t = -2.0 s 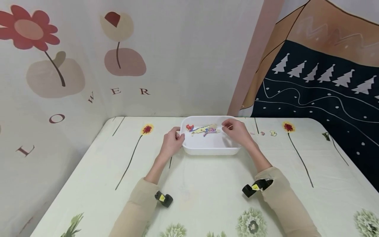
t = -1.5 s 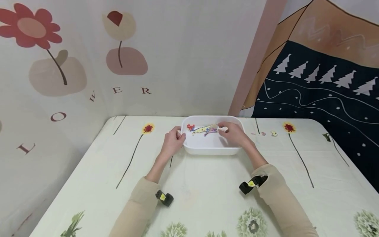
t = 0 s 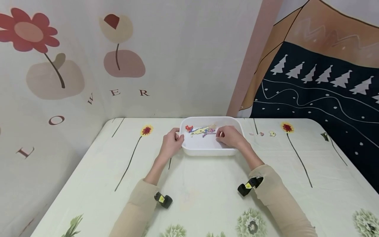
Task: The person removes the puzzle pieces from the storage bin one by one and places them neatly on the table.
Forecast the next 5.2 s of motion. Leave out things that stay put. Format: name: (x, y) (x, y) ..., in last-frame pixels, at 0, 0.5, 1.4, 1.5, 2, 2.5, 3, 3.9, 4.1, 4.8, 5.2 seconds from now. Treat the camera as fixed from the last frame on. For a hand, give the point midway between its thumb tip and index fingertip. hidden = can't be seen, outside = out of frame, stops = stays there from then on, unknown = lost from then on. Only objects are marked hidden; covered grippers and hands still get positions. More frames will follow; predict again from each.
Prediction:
small pale green puzzle piece: hidden (216, 134) (226, 126) (229, 127) (234, 126) (242, 123) (252, 119) (273, 120) (277, 122) (283, 131) (283, 134)
right hand: (212, 139) (211, 135) (221, 126) (223, 126) (230, 127) (238, 123) (249, 120) (270, 120) (274, 122) (280, 130) (281, 133)

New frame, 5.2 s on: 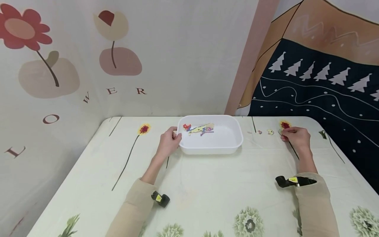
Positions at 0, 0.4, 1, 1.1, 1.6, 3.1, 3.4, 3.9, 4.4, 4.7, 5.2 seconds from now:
right hand: (279, 131) (280, 131) (282, 127) (282, 125) (273, 120) (230, 123) (222, 127) (213, 129) (206, 129) (203, 130) (202, 131)

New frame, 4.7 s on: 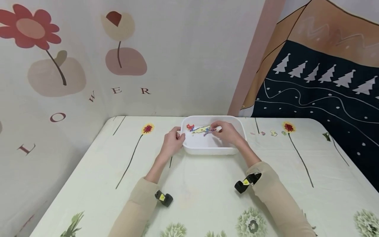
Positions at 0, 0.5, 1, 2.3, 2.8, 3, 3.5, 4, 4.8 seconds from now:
long purple puzzle piece: (208, 133) (208, 133) (208, 134) (214, 130) (223, 122) (228, 121) (240, 118) (257, 119) (279, 122)
right hand: (207, 130) (206, 131) (207, 135) (213, 133) (222, 126) (226, 125) (239, 123) (255, 123) (278, 126)

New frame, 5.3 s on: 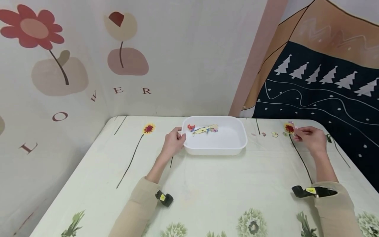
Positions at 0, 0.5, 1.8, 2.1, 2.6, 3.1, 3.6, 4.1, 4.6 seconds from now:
right hand: (292, 130) (294, 135) (293, 135) (289, 130) (278, 127) (265, 124) (250, 125) (232, 125) (218, 127)

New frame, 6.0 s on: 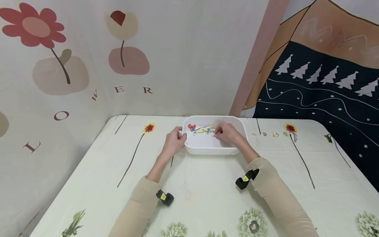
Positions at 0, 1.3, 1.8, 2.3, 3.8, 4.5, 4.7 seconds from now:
small pink puzzle piece: (215, 132) (221, 130) (238, 123) (259, 122) (302, 135) stops
right hand: (210, 135) (217, 130) (234, 124) (256, 122) (301, 136) (303, 136) (305, 136)

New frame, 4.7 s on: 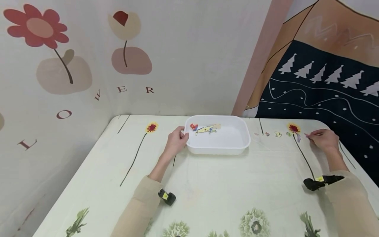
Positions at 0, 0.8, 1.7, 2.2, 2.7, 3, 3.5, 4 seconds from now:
right hand: (308, 136) (301, 127) (267, 119) (245, 118) (227, 121) (220, 123) (212, 126) (212, 131)

